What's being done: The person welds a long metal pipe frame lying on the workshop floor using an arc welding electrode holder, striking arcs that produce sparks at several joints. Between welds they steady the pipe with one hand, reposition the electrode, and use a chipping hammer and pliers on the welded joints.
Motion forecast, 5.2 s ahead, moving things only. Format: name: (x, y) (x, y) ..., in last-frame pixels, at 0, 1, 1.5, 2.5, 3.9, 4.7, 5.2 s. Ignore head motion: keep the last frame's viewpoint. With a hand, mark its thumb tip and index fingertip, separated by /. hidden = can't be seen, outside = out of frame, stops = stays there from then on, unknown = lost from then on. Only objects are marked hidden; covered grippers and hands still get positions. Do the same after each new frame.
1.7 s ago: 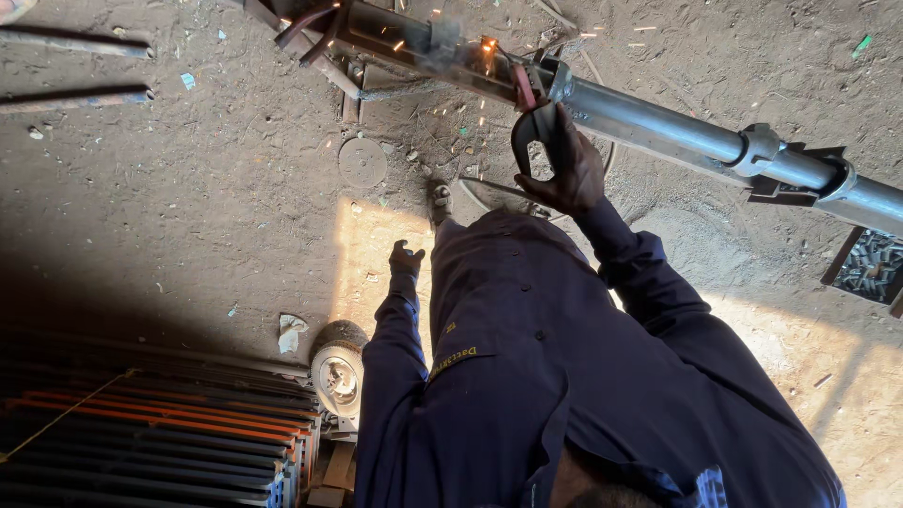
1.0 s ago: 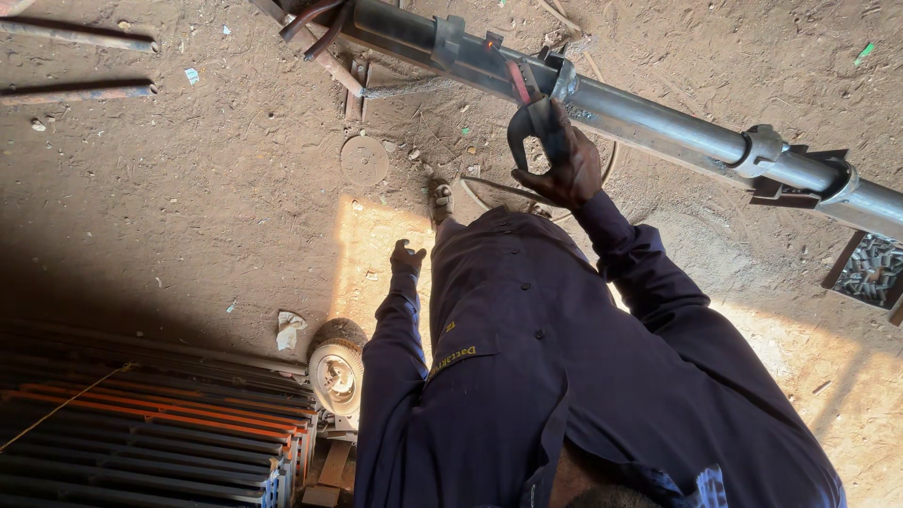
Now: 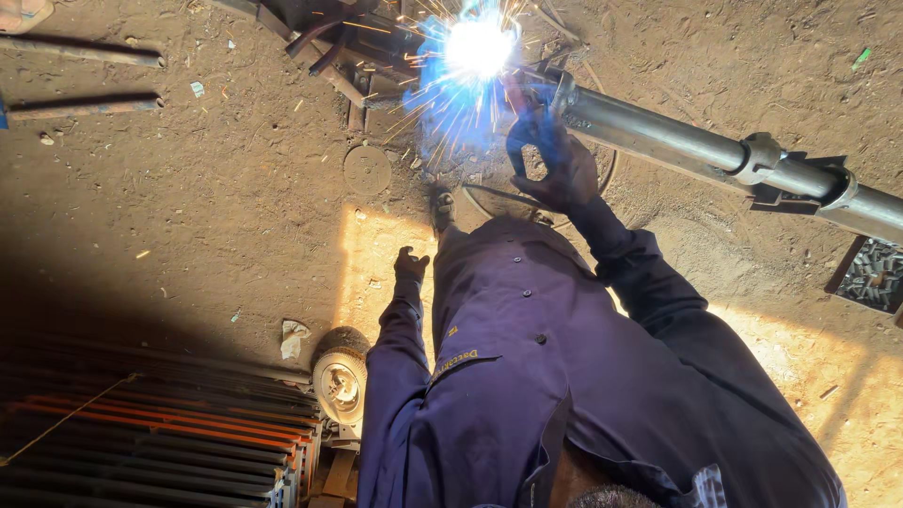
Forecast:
black and red electrode holder: (536, 124) (538, 129) (536, 124) (534, 105) (542, 123) (509, 133) (508, 133)
left hand: (435, 249)/(412, 237) (435, 247)/(412, 236) (437, 245)/(414, 234) (541, 97)/(575, 84) (404, 133)/(408, 127) (394, 139)/(392, 132) (393, 150)/(391, 145)
right hand: (511, 178)/(535, 106) (514, 177)/(522, 127) (513, 175)/(539, 116) (512, 162)/(521, 123) (518, 178)/(564, 108) (479, 168)/(533, 130) (477, 163)/(524, 120)

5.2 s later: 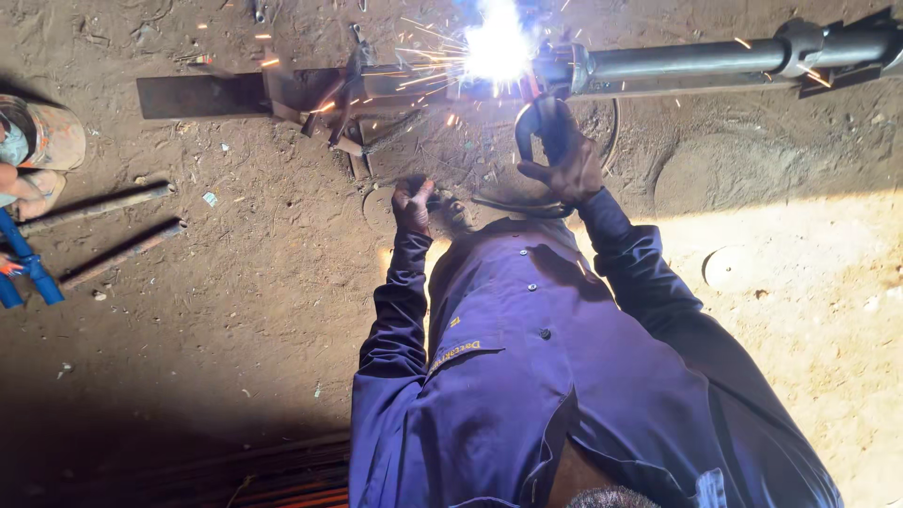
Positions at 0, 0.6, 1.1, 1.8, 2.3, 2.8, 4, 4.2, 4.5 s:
black and red electrode holder: (545, 121) (588, 138) (633, 200) (706, 245) (745, 250) (852, 301) outside outside outside
red-handled pliers: (343, 92) (343, 92) (343, 92) (316, 100) (589, 200) outside outside outside outside
sliding metal pipe collar: (457, 75) (457, 75) (477, 80) (477, 72) stops
small metal pin: hidden hidden hidden hidden hidden hidden hidden (867, 132) outside
left hand: (429, 182)/(426, 179) (435, 150)/(412, 116) (471, 97)/(465, 28) (323, 118)/(313, 98) (546, 222)/(555, 214) (790, 277)/(781, 273) (854, 122)/(858, 119) (859, 135)/(862, 132) outside
right hand: (526, 161)/(553, 103) (572, 180)/(602, 129) (617, 222)/(638, 195) (660, 268)/(665, 246) (701, 279)/(702, 234) (805, 313)/(801, 291) outside/(892, 290) outside/(895, 287) outside

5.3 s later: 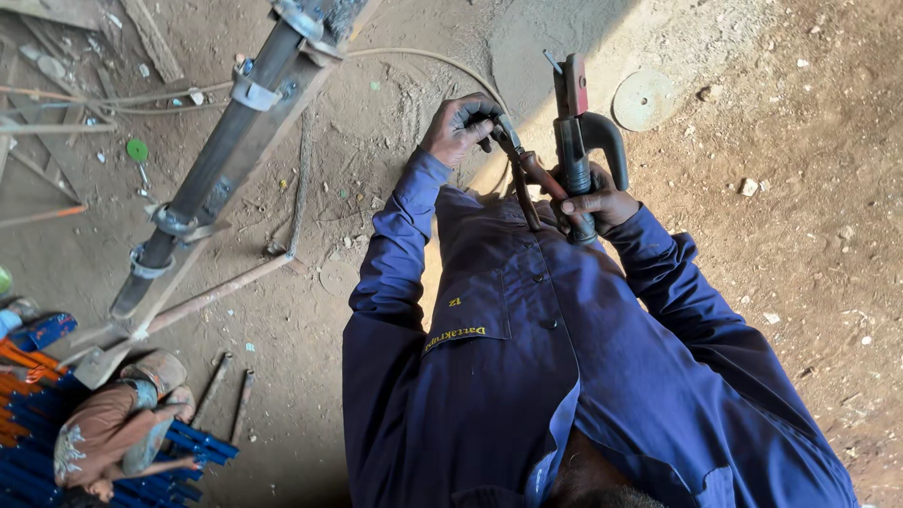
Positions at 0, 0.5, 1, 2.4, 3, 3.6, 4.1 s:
black and red electrode holder: (576, 143) (498, 142) (328, 220) (229, 288) (191, 295) (186, 295) (184, 294)
red-handled pliers: (522, 165) (457, 160) (325, 231) (142, 288) stops
small metal pin: (499, 124) (435, 115) (292, 200) (158, 265) stops
left hand: (492, 123)/(494, 110) (477, 208)/(450, 153) (386, 271)/(328, 230) (154, 333)/(114, 286) (142, 326)/(116, 276) (142, 325)/(117, 275) (135, 326)/(113, 276)
right hand: (566, 209)/(552, 178) (489, 214)/(475, 179) (343, 261)/(333, 228) (238, 331)/(247, 283) (207, 335)/(204, 279) (201, 335)/(199, 279) (199, 334)/(197, 278)

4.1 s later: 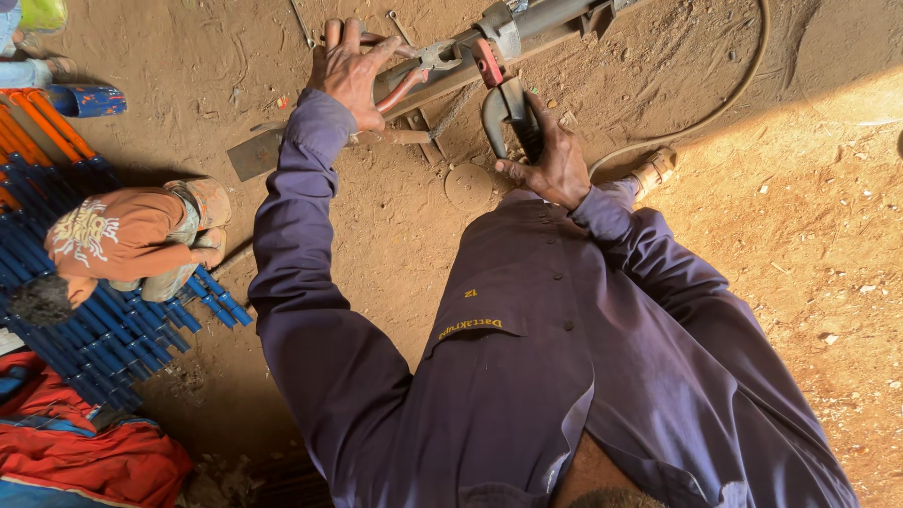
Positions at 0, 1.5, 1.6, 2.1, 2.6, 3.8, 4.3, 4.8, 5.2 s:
black and red electrode holder: (509, 106) (493, 107) (491, 105) (490, 103) (483, 99) stops
red-handled pliers: (415, 68) (400, 56) stops
left hand: (371, 124)/(390, 41) (364, 112)/(386, 31) stops
right hand: (497, 169)/(535, 92) (479, 160)/(513, 79) (479, 159)/(512, 79) (480, 156)/(510, 78) (475, 155)/(507, 76) stops

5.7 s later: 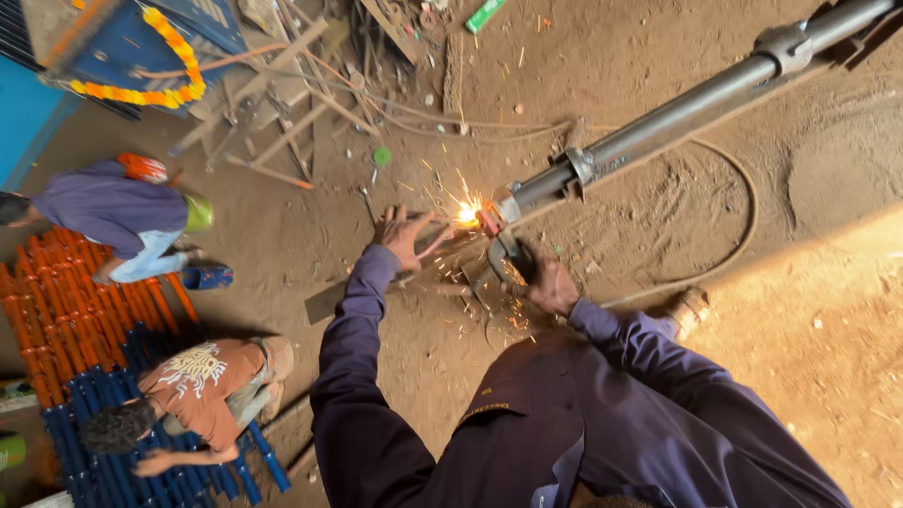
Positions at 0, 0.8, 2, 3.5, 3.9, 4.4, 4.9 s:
black and red electrode holder: (506, 250) (617, 258) (718, 294) outside outside outside outside
red-handled pliers: (446, 227) (429, 281) (431, 262) hidden hidden hidden hidden
left hand: (415, 269)/(430, 211) (450, 326)/(431, 290) (459, 276)/(431, 262) outside outside outside outside
right hand: (503, 286)/(522, 231) (608, 296)/(637, 251) (707, 320)/(735, 292) outside outside outside outside

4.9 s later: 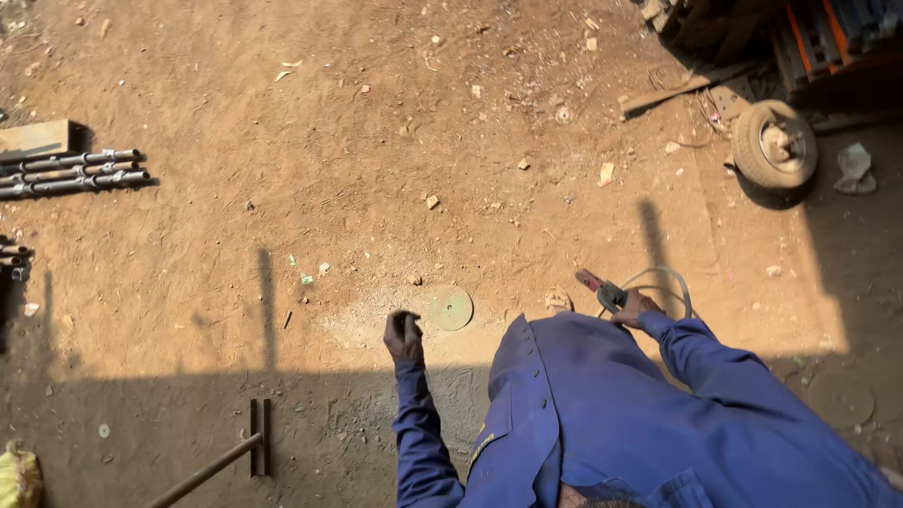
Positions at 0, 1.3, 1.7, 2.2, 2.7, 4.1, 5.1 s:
black and red electrode holder: (607, 294) (752, 360) (772, 367) (884, 347) outside outside outside
long welding electrode rod: hidden (739, 275) (824, 256) outside outside outside outside
left hand: (408, 311)/(409, 312) (758, 277)/(768, 286) (808, 244)/(819, 253) outside outside outside outside
right hand: (604, 322)/(625, 290) (719, 340)/(732, 363) (755, 350)/(763, 357) (860, 331)/(887, 341) (894, 304)/outside outside outside

